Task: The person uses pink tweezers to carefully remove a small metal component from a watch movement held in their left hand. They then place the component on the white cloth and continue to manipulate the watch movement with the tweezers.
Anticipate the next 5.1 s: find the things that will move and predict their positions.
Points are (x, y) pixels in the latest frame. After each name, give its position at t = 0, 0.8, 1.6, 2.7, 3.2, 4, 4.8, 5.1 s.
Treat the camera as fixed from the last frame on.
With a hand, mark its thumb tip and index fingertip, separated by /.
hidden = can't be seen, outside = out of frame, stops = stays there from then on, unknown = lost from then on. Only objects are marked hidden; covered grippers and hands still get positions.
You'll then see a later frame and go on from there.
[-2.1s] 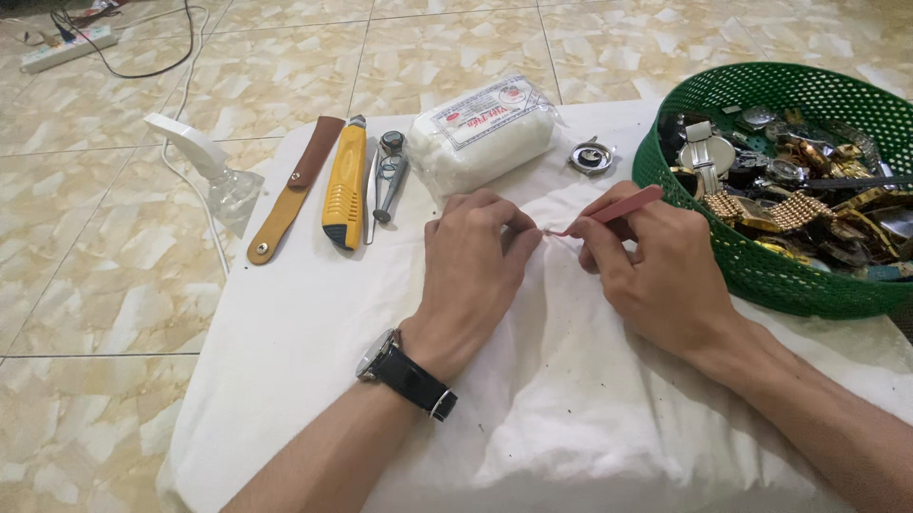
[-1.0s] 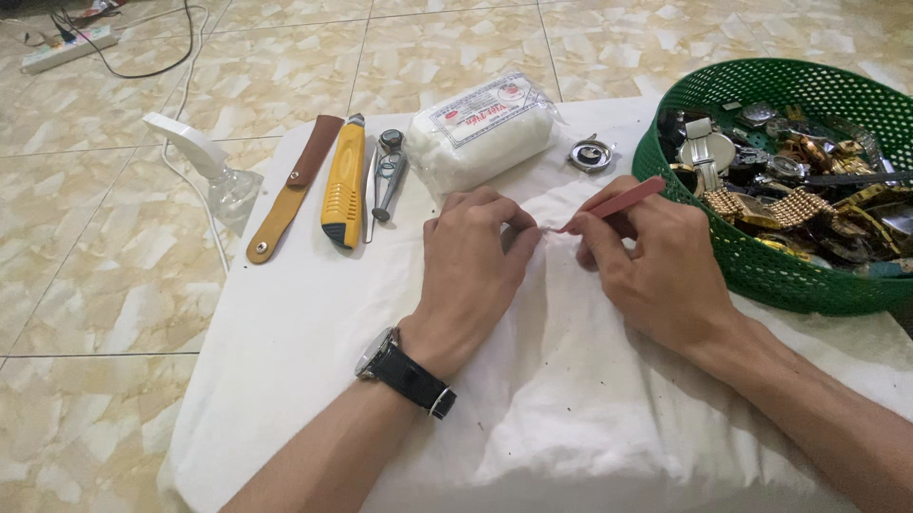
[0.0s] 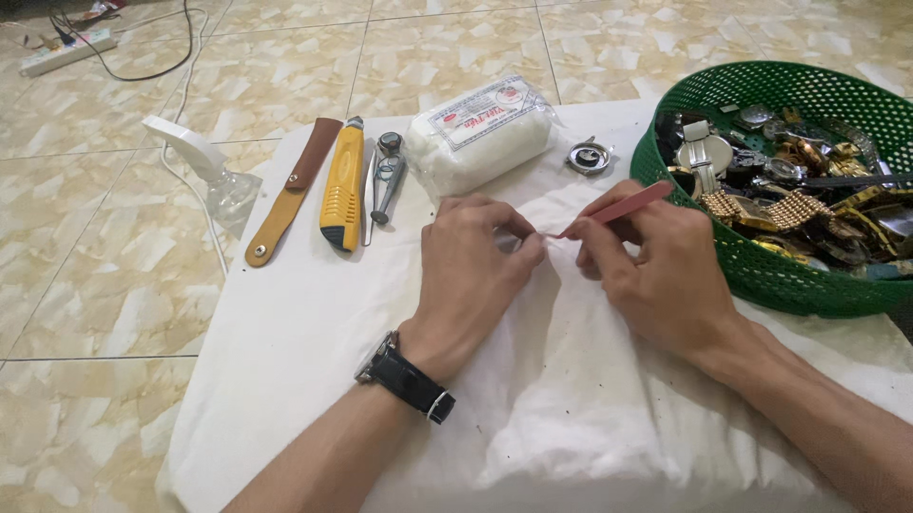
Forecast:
right hand: (578, 219)/(584, 256) (583, 223)/(581, 234) (575, 225)/(578, 245) (576, 227)/(580, 238) (578, 222)/(579, 235) (579, 219)/(581, 232) (586, 213)/(587, 239) (579, 220)/(581, 243)

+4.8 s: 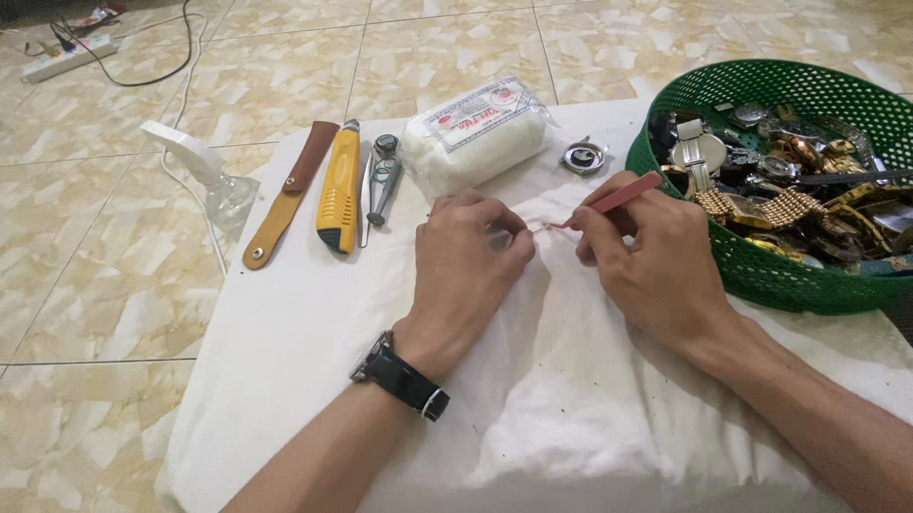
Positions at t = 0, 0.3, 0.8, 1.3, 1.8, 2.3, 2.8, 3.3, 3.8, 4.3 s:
pink tweezers: (608, 202) (599, 210) (601, 210) (614, 201) (647, 179) (628, 207) (613, 217) (612, 220) (641, 199) (606, 230)
tiny metal watch part: (544, 225) (538, 230) (539, 235) (535, 233) (542, 200) (538, 192) (537, 198) (538, 198) (558, 189) (535, 212)
left hand: (523, 237)/(524, 240) (526, 238)/(527, 235) (526, 239)/(530, 236) (525, 240)/(529, 238) (517, 191)/(524, 185) (529, 200)/(526, 193) (533, 202)/(532, 200) (536, 207)/(534, 201) (538, 210)/(530, 203) (541, 223)/(539, 211)
right hand: (579, 212)/(580, 238) (572, 219)/(574, 242) (575, 218)/(577, 247) (587, 207)/(588, 253) (606, 178)/(597, 194) (584, 195)/(575, 198) (576, 209)/(573, 221) (578, 209)/(578, 214) (603, 187)/(590, 195) (575, 224)/(571, 224)

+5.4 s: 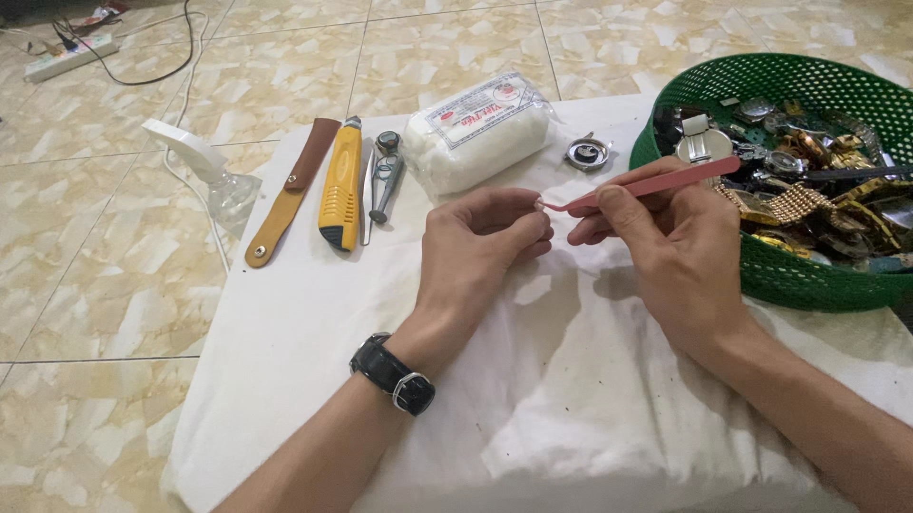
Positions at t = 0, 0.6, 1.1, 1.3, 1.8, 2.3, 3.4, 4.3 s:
left hand: (547, 217)/(545, 203) (537, 203)/(538, 201) (537, 202)/(537, 202) (538, 204)/(539, 200) (543, 211)/(542, 204) (544, 216)/(543, 215) (546, 209)/(533, 199) (541, 207)/(530, 200)

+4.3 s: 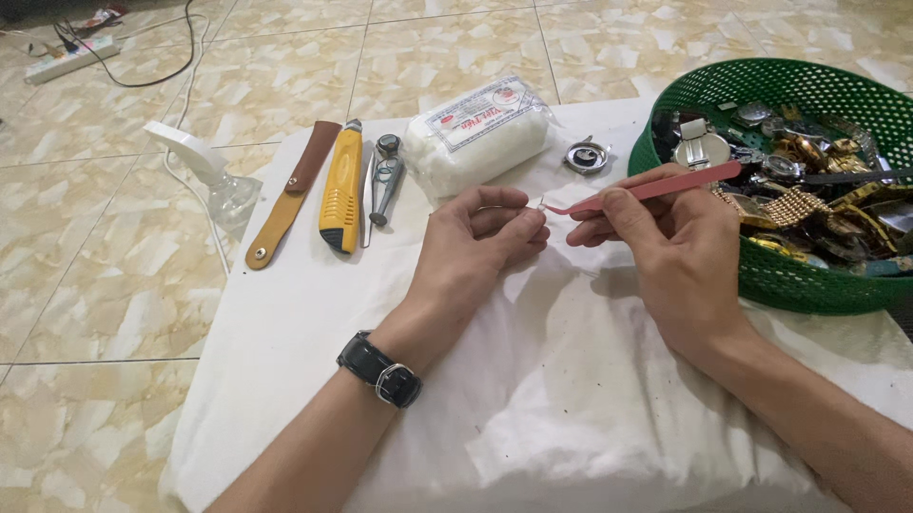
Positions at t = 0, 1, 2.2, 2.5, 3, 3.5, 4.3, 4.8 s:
pink tweezers: (645, 191) (646, 187) (628, 201) (611, 218) stops
tiny metal watch part: (541, 204) (543, 203) (544, 219) (541, 234) stops
left hand: (540, 211)/(530, 204) (539, 209)/(542, 208) (534, 241)/(510, 218) (533, 245)/(507, 222) (534, 244)/(515, 224) (530, 245)/(516, 225) stops
right hand: (605, 185)/(596, 202) (607, 180)/(590, 203) (590, 202)/(578, 220) (578, 223)/(577, 251) stops

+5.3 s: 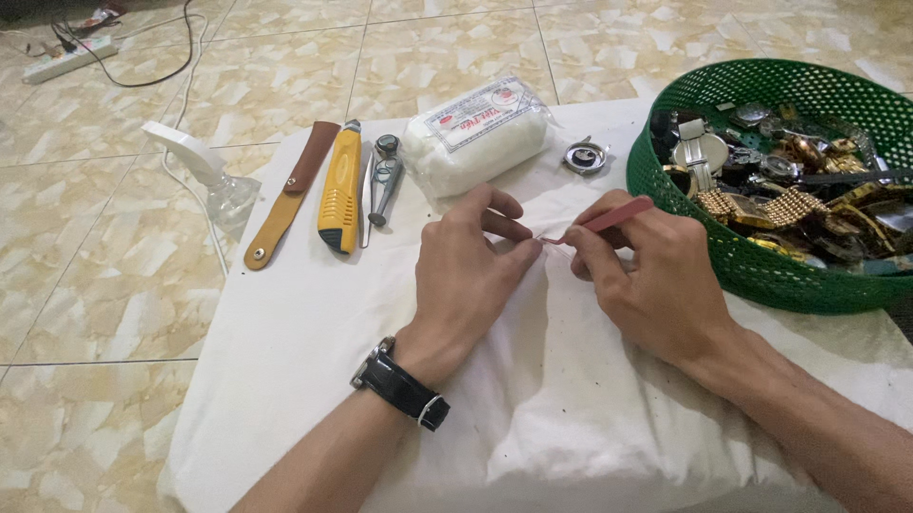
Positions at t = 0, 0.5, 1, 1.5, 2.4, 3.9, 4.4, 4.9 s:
pink tweezers: (601, 222) (611, 226) (593, 227) (593, 227) (597, 226) (624, 198) (618, 195) (631, 192)
left hand: (535, 246)/(518, 222) (528, 253)/(516, 230) (527, 251)/(517, 229) (528, 251)/(521, 231) (532, 250)/(525, 234) (544, 235)/(538, 217) (537, 238)/(539, 237) (542, 234)/(543, 228)
right hand: (571, 229)/(577, 245) (582, 222)/(579, 239) (569, 234)/(573, 248) (568, 233)/(572, 246) (572, 232)/(579, 249) (586, 202)/(577, 223) (566, 215)/(568, 243) (567, 214)/(580, 257)

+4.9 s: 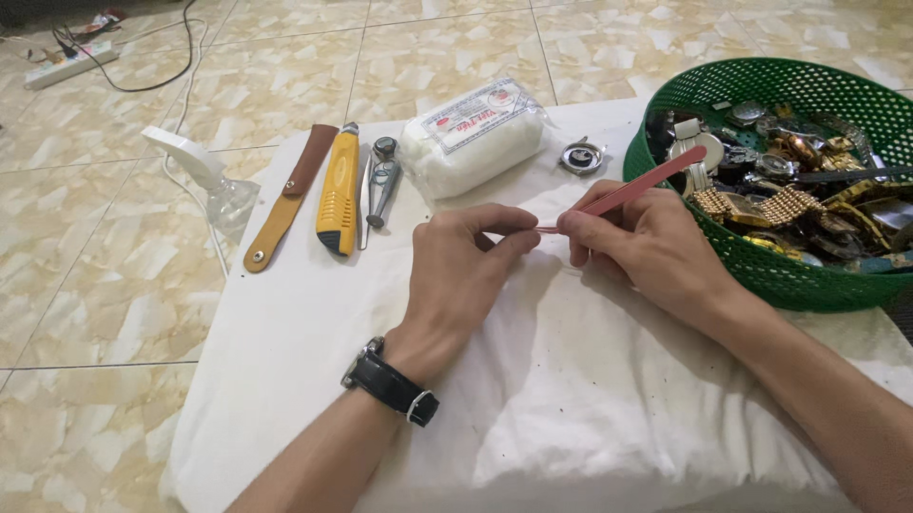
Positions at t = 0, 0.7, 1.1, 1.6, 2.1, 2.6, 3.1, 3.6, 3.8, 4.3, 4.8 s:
pink tweezers: (625, 192) (627, 195) (615, 202) (607, 207) (605, 208) (605, 208) (607, 211) (604, 209) (600, 215) (601, 208) (607, 205)
left hand: (537, 235)/(539, 229) (528, 252)/(514, 228) (533, 247)/(520, 247) (525, 250)/(524, 256) stops
right hand: (562, 215)/(576, 257) (567, 215)/(572, 244) (564, 224)/(567, 242) (559, 230)/(562, 250) (560, 227)/(561, 242) (561, 225)/(568, 238) (555, 232)/(560, 244) (556, 229)/(560, 246) (555, 233)/(570, 263) (557, 227)/(563, 247) (567, 220)/(576, 235)

